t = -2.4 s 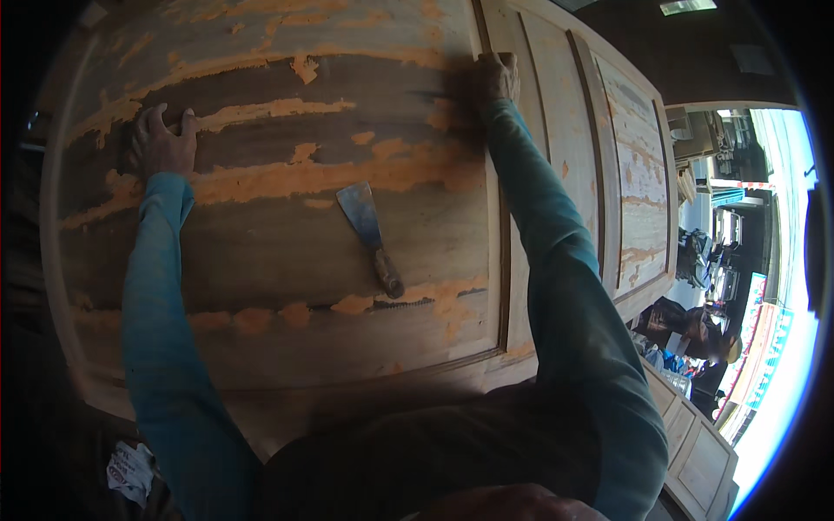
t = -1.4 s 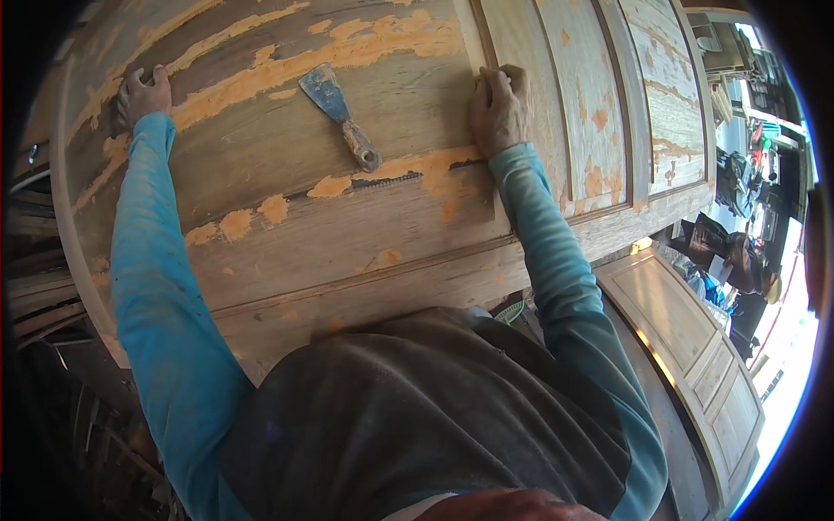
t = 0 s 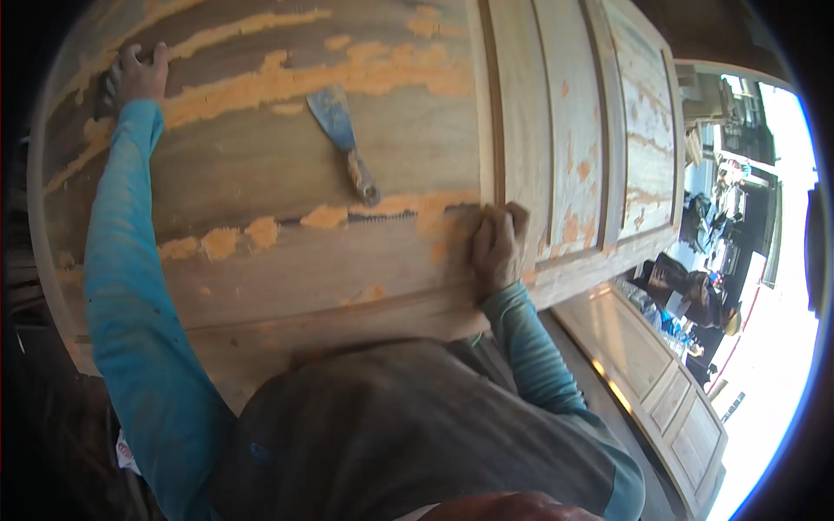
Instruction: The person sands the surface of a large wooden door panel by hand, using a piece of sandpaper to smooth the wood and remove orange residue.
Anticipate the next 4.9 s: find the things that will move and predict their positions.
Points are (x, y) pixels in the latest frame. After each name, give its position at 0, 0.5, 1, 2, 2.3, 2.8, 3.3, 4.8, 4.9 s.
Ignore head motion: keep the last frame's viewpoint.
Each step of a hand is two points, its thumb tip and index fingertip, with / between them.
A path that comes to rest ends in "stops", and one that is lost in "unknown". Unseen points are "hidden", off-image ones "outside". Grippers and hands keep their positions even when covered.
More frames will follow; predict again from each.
brown sandpaper block: (516, 218) (519, 193) (514, 188) (521, 196) (522, 197) (522, 198) (519, 196) (508, 75) (501, 31)
left hand: (161, 47)/(133, 45) (171, 44)/(149, 42) stops
right hand: (490, 221)/(490, 208) (488, 190)/(490, 180) (486, 189)/(489, 179) (487, 195)/(494, 183) (492, 195)/(497, 182) (492, 197)/(497, 184) (492, 193)/(494, 181) (476, 72)/(481, 67) (471, 33)/(476, 30)

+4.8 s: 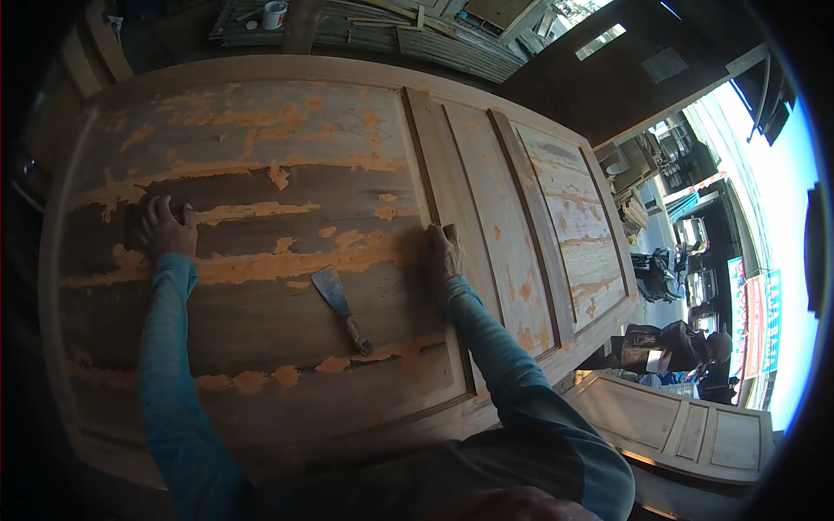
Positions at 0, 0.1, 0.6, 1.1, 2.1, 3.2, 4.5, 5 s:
brown sandpaper block: (450, 234) (440, 197) (445, 201) (472, 352) (468, 306) (478, 337) (470, 306) (454, 215)
right hand: (426, 238)/(429, 233) (417, 204)/(421, 200) (418, 211)/(421, 205) (450, 357)/(452, 344) (444, 307)/(450, 300) (454, 341)/(459, 335) (448, 310)/(451, 299) (431, 215)/(433, 214)

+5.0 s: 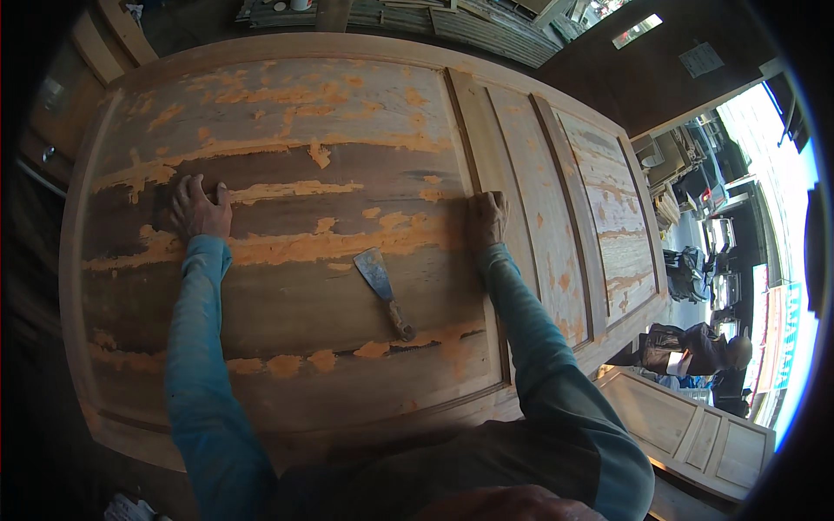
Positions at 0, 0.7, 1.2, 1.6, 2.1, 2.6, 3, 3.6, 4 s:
brown sandpaper block: (498, 201) (461, 93) (500, 230) (475, 133) (476, 148) (503, 253) (492, 218) (493, 197) (488, 188)
right hand: (474, 200)/(476, 199) (436, 96)/(442, 94) (479, 232)/(481, 228) (454, 137)/(457, 134) (454, 150)/(452, 144) (480, 254)/(479, 241) (472, 220)/(470, 206) (468, 203)/(470, 195) (466, 193)/(466, 186)

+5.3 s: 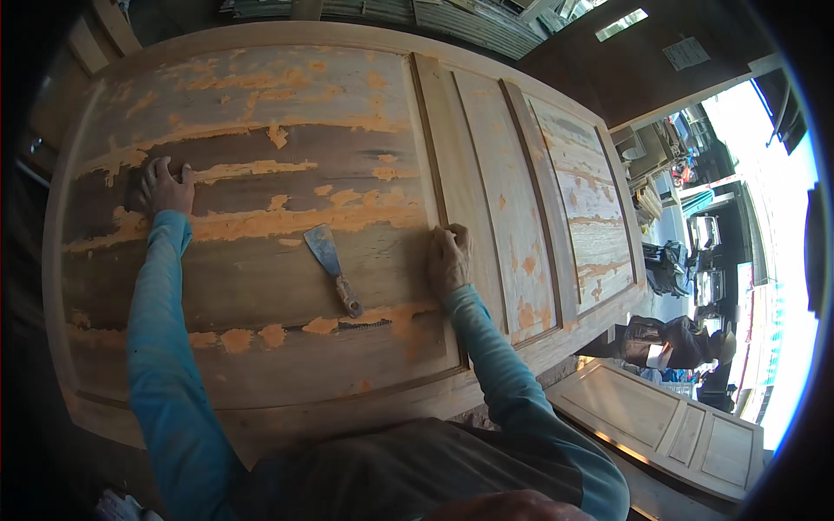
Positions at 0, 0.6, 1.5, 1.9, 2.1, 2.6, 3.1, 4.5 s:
brown sandpaper block: (457, 236) (453, 190) (476, 324) (476, 330) (472, 289) (468, 274) (464, 258) (472, 305)
right hand: (437, 239)/(437, 228) (429, 195)/(430, 189) (451, 328)/(453, 317) (450, 336)/(455, 323) (445, 296)/(451, 283) (441, 280)/(446, 273) (440, 259)/(442, 254) (447, 308)/(452, 301)

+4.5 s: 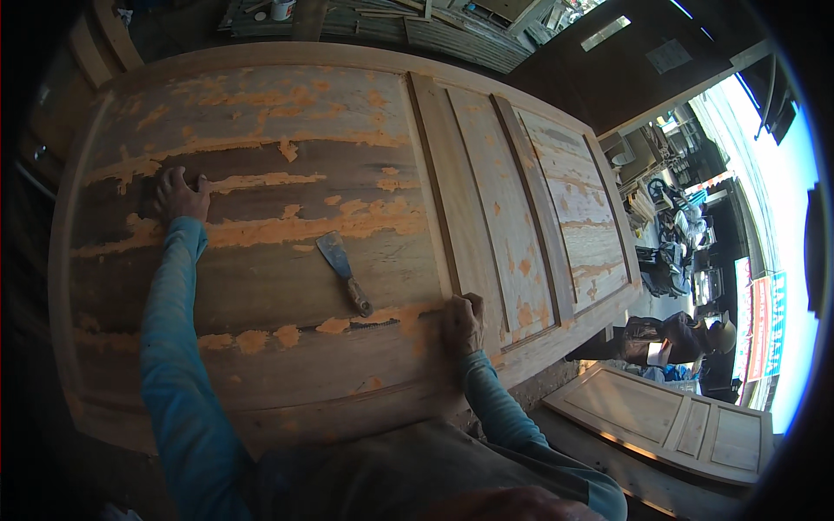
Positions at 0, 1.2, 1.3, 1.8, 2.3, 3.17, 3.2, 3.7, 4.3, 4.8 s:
brown sandpaper block: (474, 305) (474, 302) (468, 271) (467, 272) (456, 214) (442, 115) (441, 112) (445, 144) (449, 192) (469, 268)
right hand: (451, 308)/(455, 302) (452, 304)/(455, 302) (443, 278)/(448, 272) (444, 274)/(447, 268) (434, 219)/(437, 215) (420, 119)/(423, 118) (420, 115)/(423, 114) (412, 71)/(416, 71) (430, 197)/(431, 192) (446, 271)/(445, 262)

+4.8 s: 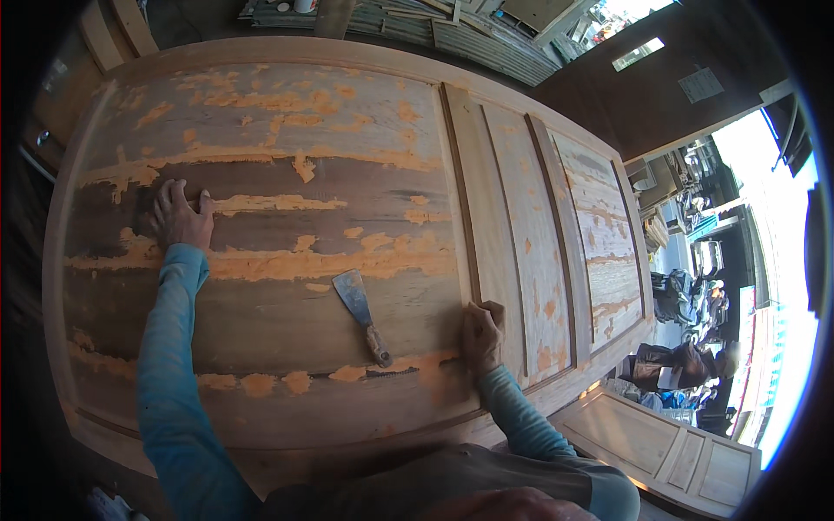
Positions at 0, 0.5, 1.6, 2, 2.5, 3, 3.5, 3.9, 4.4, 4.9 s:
brown sandpaper block: (494, 313) (468, 124) (497, 351) (496, 350) (496, 351) (497, 350) (497, 351) (498, 351) (497, 351) (494, 343)
right hand: (469, 314)/(469, 305) (446, 123)/(447, 122) (470, 354)/(474, 345) (471, 353)/(473, 346) (472, 351)/(476, 345) (472, 351)/(476, 345) (472, 352)/(476, 345) (474, 352)/(477, 345) (473, 351)/(476, 344) (470, 345)/(473, 337)

